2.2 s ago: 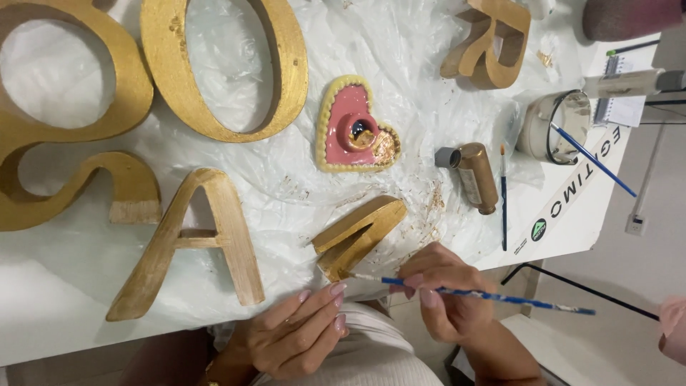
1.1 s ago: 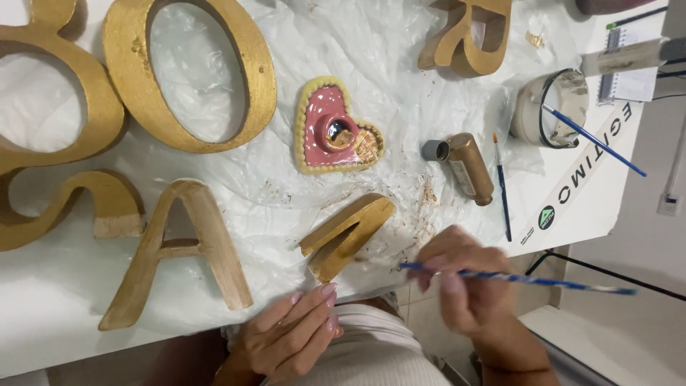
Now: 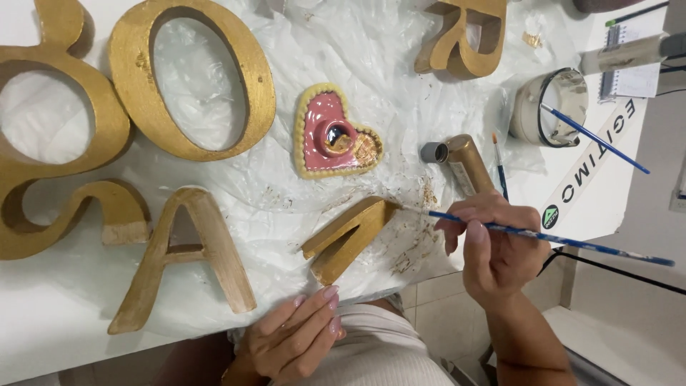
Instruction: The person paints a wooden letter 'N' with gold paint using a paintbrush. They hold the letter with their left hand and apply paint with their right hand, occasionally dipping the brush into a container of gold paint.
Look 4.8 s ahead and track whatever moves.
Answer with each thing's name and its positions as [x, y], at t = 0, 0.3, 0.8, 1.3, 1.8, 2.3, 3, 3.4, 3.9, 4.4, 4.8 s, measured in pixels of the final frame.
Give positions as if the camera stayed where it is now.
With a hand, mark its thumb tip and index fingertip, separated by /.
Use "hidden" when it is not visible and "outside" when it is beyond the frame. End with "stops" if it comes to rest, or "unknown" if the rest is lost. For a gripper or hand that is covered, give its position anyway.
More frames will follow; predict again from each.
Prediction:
paint-stained blue paintbrush: [525, 233] [529, 229] [458, 194] [406, 178] [467, 150] [535, 180] [518, 238] [521, 251] [526, 194] [538, 207] [522, 215]
right hand: [476, 219]/[474, 217] [478, 221]/[472, 215] [422, 207]/[406, 207] [374, 201]/[362, 215] [424, 171]/[414, 182] [484, 189]/[470, 187] [482, 224]/[480, 224] [482, 235]/[474, 230] [497, 189]/[483, 197] [502, 204]/[495, 207] [477, 214]/[456, 216]

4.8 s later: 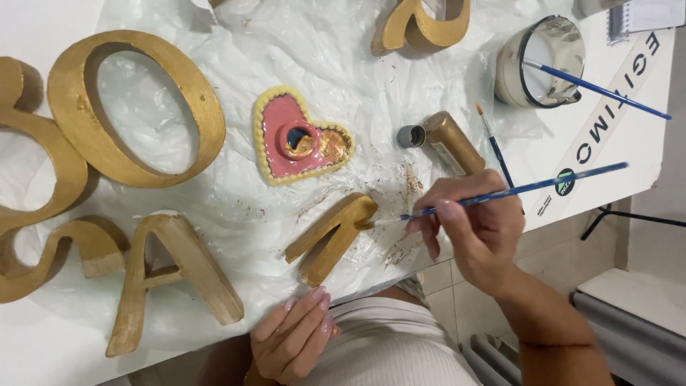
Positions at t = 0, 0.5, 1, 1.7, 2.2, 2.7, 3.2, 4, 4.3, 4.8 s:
paint-stained blue paintbrush: [493, 196] [506, 170] [500, 167] [510, 167] [489, 193] [503, 211] [459, 262] [512, 224] [472, 243] [492, 236]
right hand: [444, 201]/[427, 205] [465, 170]/[459, 179] [443, 175]/[434, 178] [459, 171]/[444, 174] [433, 194]/[422, 198] [447, 213]/[440, 215] [404, 267]/[400, 262] [461, 207]/[463, 213] [409, 238]/[407, 239] [413, 227]/[417, 224]

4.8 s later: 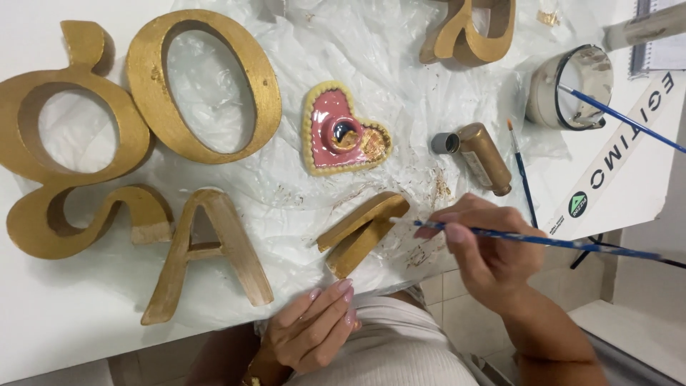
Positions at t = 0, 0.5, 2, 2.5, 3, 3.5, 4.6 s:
paint-stained blue paintbrush: [531, 239] [442, 273] [638, 267] outside outside [528, 313] [482, 265]
narrow V-shaped gold letter: [363, 229] [361, 227] [361, 232] [357, 227] [357, 227] [357, 227] [356, 209]
left hand: [358, 320]/[350, 320] [359, 321]/[351, 317] [352, 322]/[346, 325] [348, 283]/[338, 300] [347, 298]/[348, 307] [354, 306]/[337, 292] [345, 267]/[334, 279]
right hand: [452, 226]/[454, 224] [388, 267]/[389, 256] [636, 348]/[620, 330] unknown

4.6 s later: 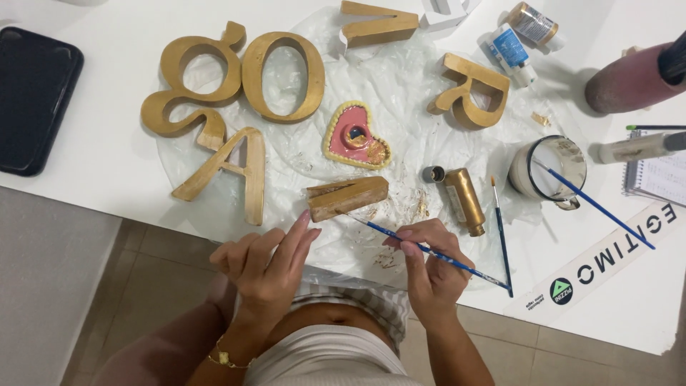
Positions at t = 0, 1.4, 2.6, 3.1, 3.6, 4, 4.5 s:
paint-stained blue paintbrush: [422, 248] [393, 289] [420, 272] [421, 273] [457, 251] [453, 248] [462, 255]
narrow V-shaped gold letter: [346, 197] [365, 191] [368, 186] stops
left hand: [319, 228]/[305, 223] [338, 223]/[352, 215] [340, 218]/[360, 207] [344, 218]/[358, 208] [343, 218]/[360, 208] stops
right hand: [407, 241]/[406, 237] [398, 299]/[396, 288] [419, 283]/[425, 276] [426, 280]/[429, 276] [452, 247]/[447, 239] [456, 251]/[442, 241] [462, 254]/[450, 247]

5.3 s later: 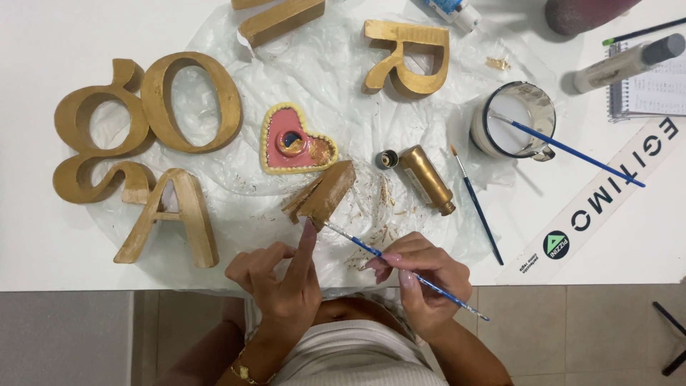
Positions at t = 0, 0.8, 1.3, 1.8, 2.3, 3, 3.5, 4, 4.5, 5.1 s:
paint-stained blue paintbrush: [400, 268] [410, 247] [410, 249] [415, 253] [409, 276] [421, 259] [414, 250] [430, 254] [427, 265] [434, 252]
right hand: [403, 263]/[390, 253] [407, 250]/[395, 239] [408, 244]/[396, 234] [410, 252]/[398, 242] [404, 274]/[390, 268] [414, 256]/[405, 248] [412, 247]/[397, 238] [420, 251]/[401, 242] [425, 257]/[404, 252] [424, 245]/[404, 236]

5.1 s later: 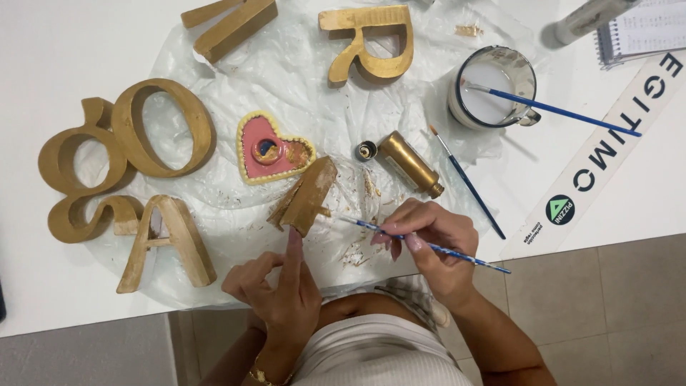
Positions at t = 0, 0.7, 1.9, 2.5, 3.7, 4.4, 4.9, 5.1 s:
paint-stained blue paintbrush: [414, 241] [516, 258] [511, 250] [415, 248] [409, 221] [411, 208] [397, 218] [397, 212]
right hand: [402, 235]/[384, 228] [521, 257]/[509, 250] [516, 253]/[498, 243] [430, 253]/[415, 243] [417, 219]/[404, 212] [421, 221]/[413, 210] [406, 227]/[398, 215] [406, 222]/[398, 211]

